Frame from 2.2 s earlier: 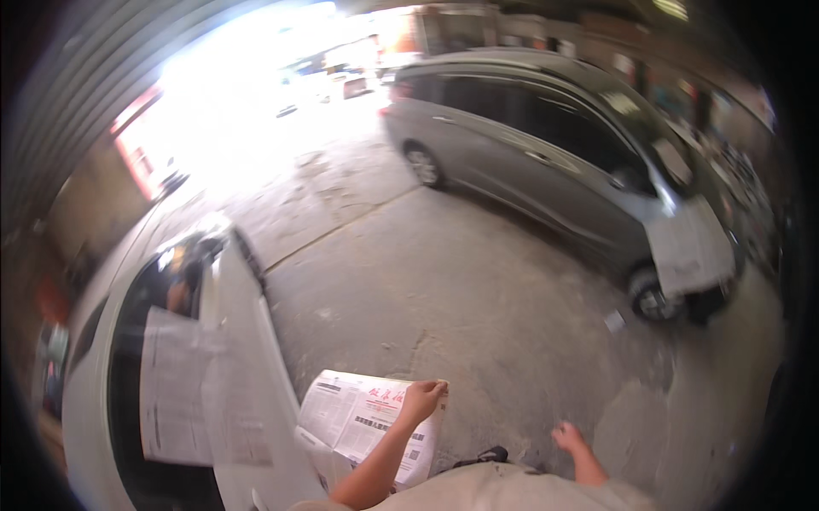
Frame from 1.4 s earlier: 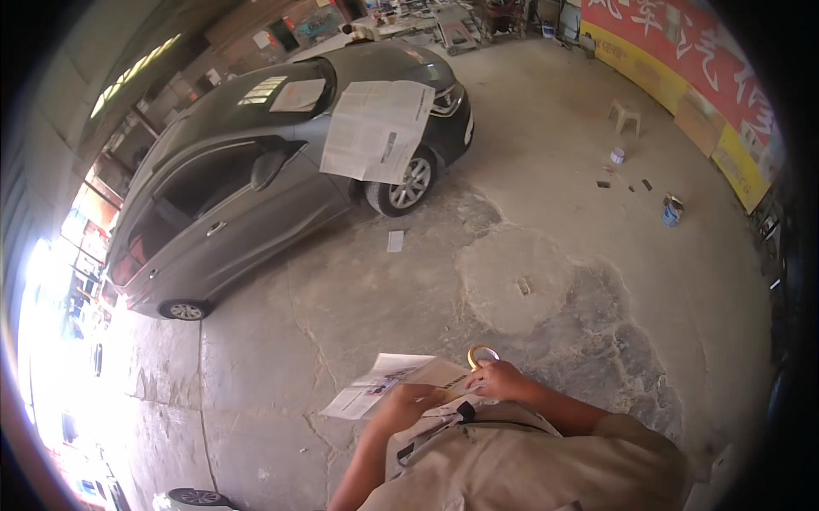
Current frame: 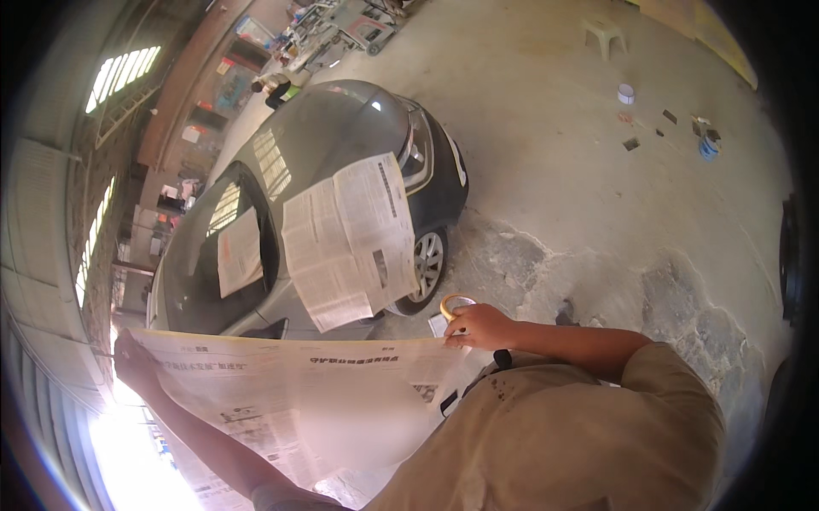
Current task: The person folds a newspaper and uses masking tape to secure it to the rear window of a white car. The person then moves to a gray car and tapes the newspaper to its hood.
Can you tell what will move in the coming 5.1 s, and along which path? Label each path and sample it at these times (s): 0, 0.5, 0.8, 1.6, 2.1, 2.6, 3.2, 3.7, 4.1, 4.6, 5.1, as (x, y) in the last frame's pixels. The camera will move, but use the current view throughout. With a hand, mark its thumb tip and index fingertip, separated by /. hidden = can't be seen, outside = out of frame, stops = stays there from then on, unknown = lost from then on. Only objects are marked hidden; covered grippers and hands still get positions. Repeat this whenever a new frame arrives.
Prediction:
newspaper sheet with yellow tape edge: (294, 402) (283, 200) (317, 157) (375, 155) stops
roll of yellow masking tape: (458, 309) (413, 219) (402, 210) (424, 221) (422, 227) stops
left hand: (127, 330)/(128, 331) (247, 86)/(238, 92) (336, 70)/(330, 70) (398, 148)/(403, 147) (414, 138)/(414, 135) (410, 137)/(408, 133) (412, 141)/(409, 135) (413, 141)/(410, 135) (414, 140)/(411, 134) (414, 141)/(414, 133) (411, 146)/(413, 147)
right hand: (450, 345)/(450, 335) (399, 241)/(407, 239) (382, 218)/(387, 221) (405, 218)/(407, 221) (406, 221)/(406, 226) (403, 224)/(402, 230) stops

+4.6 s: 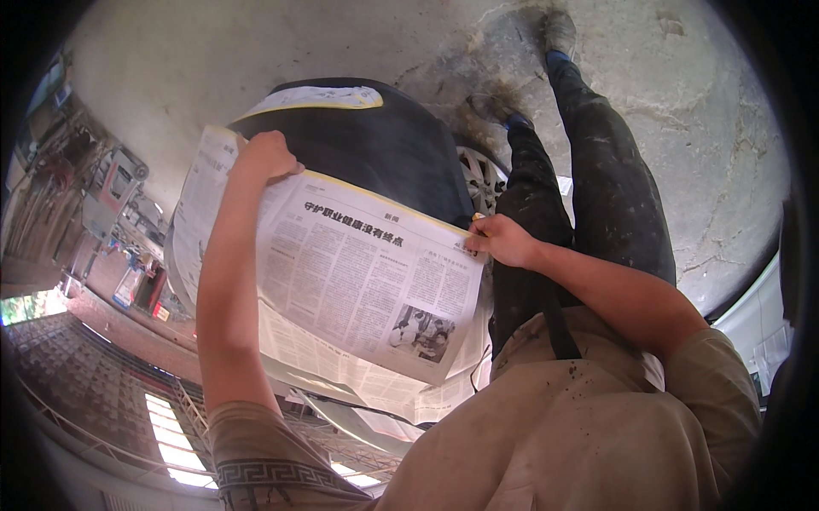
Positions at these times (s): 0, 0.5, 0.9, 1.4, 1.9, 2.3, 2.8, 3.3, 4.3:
newspaper sheet with yellow tape edge: (317, 253) (315, 254) (313, 259) (315, 256) (322, 264) (325, 262) (319, 240) (304, 210) (299, 207)
roll of yellow masking tape: (480, 220) (480, 221) (481, 223) (477, 228) (466, 263) (465, 271) (464, 279) (464, 282) (473, 287)
left hand: (296, 169)/(278, 162) (311, 182)/(313, 176) (333, 206)/(325, 182) (325, 199)/(322, 178) (357, 206)/(361, 196) (356, 210)/(374, 204) (374, 257)/(397, 254) (389, 210)/(395, 210) (413, 274)/(419, 269)
right hand: (467, 245)/(472, 248) (467, 246)/(470, 248) (468, 246)/(471, 249) (464, 251)/(467, 255) (447, 279)/(448, 287) (427, 295)/(418, 294) (425, 284)/(420, 292) (424, 275)/(426, 296) (421, 284)/(426, 308)

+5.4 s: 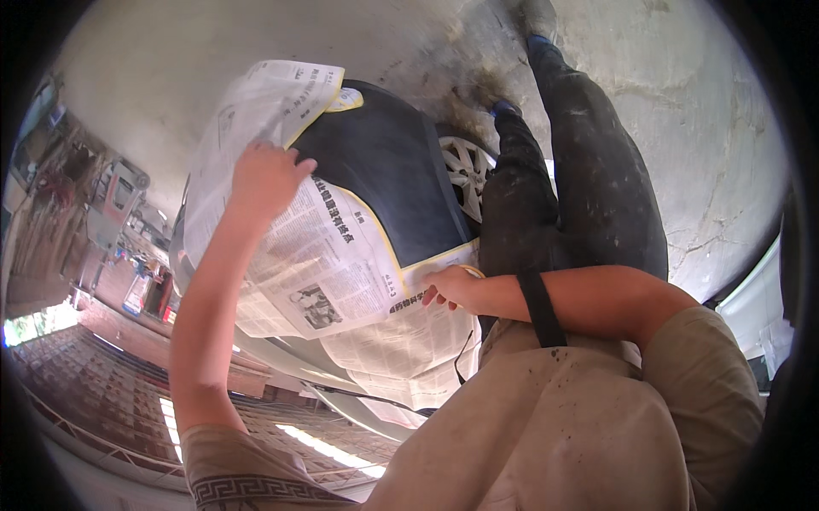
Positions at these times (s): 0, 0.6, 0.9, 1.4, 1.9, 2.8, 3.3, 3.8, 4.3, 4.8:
newspaper sheet with yellow tape edge: (269, 224) (274, 243) (283, 255) (272, 253) (251, 249) (238, 235) stops
roll of yellow masking tape: (468, 276) (472, 255) (475, 239) (371, 140) (295, 145) (275, 151) (267, 148) (246, 145) (237, 144) (232, 146)
left hand: (310, 165)/(293, 162) (222, 178)/(221, 180) (216, 205)/(210, 213) (222, 199)/(229, 177) (231, 199)/(242, 176) (227, 176)/(225, 175) (228, 175)/(228, 176) (226, 172)/(219, 172) (220, 175)/(218, 174) (217, 175)/(216, 170)
right hand: (422, 278)/(424, 295) (429, 258)/(429, 281) (432, 242)/(431, 261) (338, 181)/(338, 172) (275, 191)/(280, 167) (253, 199)/(262, 177) (247, 195)/(257, 172) (229, 189)/(238, 172) (223, 186)/(229, 172) (218, 188)/(223, 171)

